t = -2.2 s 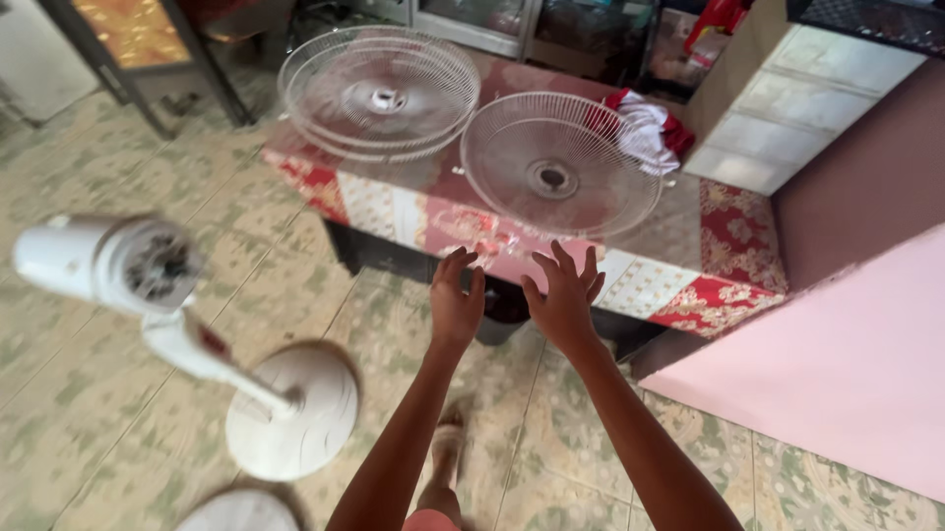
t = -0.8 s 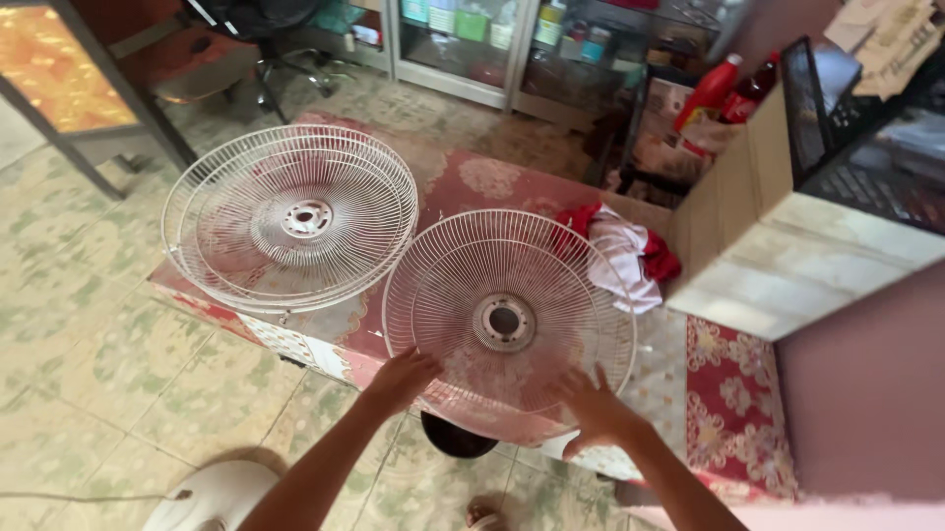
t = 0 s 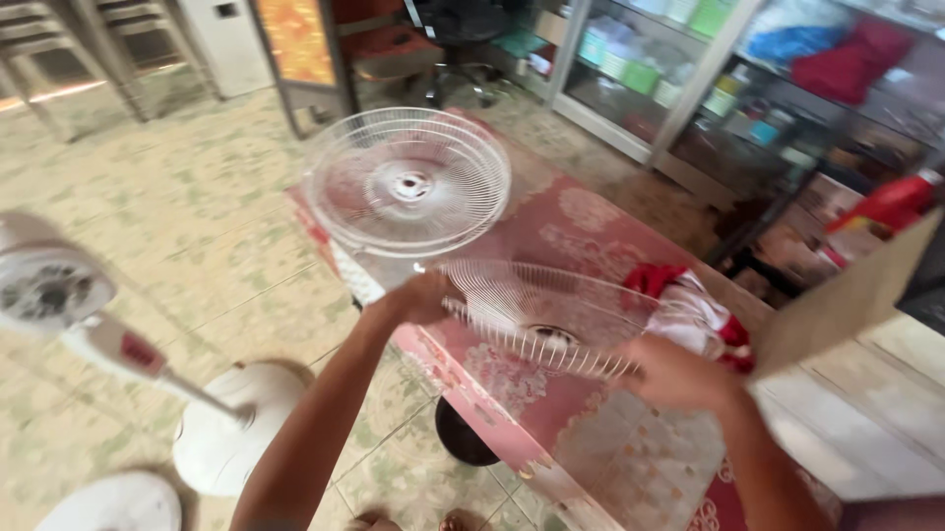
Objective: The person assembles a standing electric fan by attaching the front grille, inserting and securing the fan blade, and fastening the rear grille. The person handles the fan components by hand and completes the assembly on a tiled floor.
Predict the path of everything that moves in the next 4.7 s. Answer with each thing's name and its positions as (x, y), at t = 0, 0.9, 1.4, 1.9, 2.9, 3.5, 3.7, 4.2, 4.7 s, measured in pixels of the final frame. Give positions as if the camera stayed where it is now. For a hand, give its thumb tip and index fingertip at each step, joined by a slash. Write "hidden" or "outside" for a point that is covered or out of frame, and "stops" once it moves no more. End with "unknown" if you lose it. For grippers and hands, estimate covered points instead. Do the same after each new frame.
white wire front fan grille with dark round center badge: (543, 317) (260, 439) outside outside outside outside outside outside outside
left hand: (447, 317)/(466, 303) (37, 448)/(75, 476) outside outside outside outside outside outside outside
right hand: (611, 388)/(592, 362) (347, 365)/(309, 318) outside outside outside outside outside outside outside

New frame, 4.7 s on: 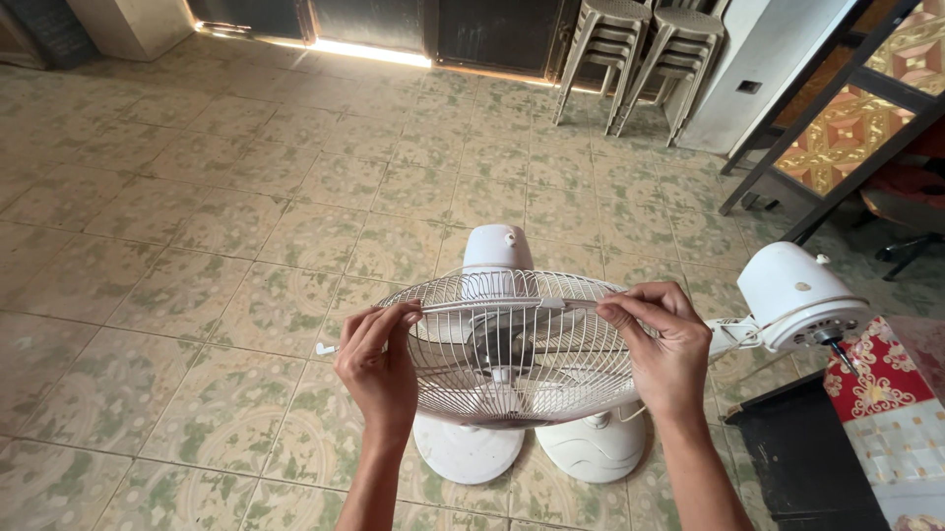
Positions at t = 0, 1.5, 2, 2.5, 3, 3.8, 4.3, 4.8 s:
white wire front fan grille with dark round center badge: (511, 360) (497, 372) (497, 378) (520, 385) (540, 384) (558, 382) stops
left hand: (408, 311)/(411, 302) (434, 328)/(440, 312) (569, 344)/(571, 324) (576, 329)/(586, 320) (658, 337)/(657, 327) (663, 337)/(668, 324) (657, 341)/(656, 332) (650, 343)/(659, 329)
right hand: (600, 312)/(604, 295) (593, 324)/(599, 311) (593, 322)/(597, 311) (652, 353)/(656, 332) (675, 340)/(673, 331) (688, 371)/(685, 352) (675, 361)/(671, 337) (671, 367)/(686, 334)

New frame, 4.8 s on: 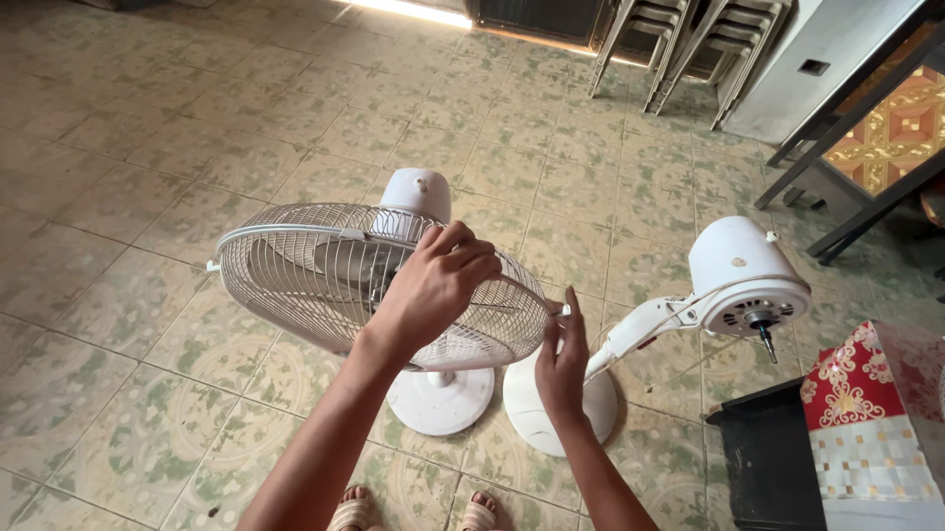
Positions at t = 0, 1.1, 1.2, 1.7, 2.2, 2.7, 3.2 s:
white wire front fan grille with dark round center badge: (381, 298) (379, 298) (382, 299) (386, 301) (388, 299) (368, 309) (386, 321)
left hand: (484, 278)/(495, 265) (488, 273)/(497, 261) (488, 272)/(498, 262) (486, 271)/(496, 263) (483, 275)/(497, 262) (480, 284)/(467, 258) (253, 254)/(255, 245)
right hand: (547, 319)/(569, 289) (552, 306)/(544, 291) (553, 311)/(539, 280) (557, 305)/(531, 282) (558, 302)/(536, 280) (490, 249)/(487, 225) (361, 257)/(366, 227)

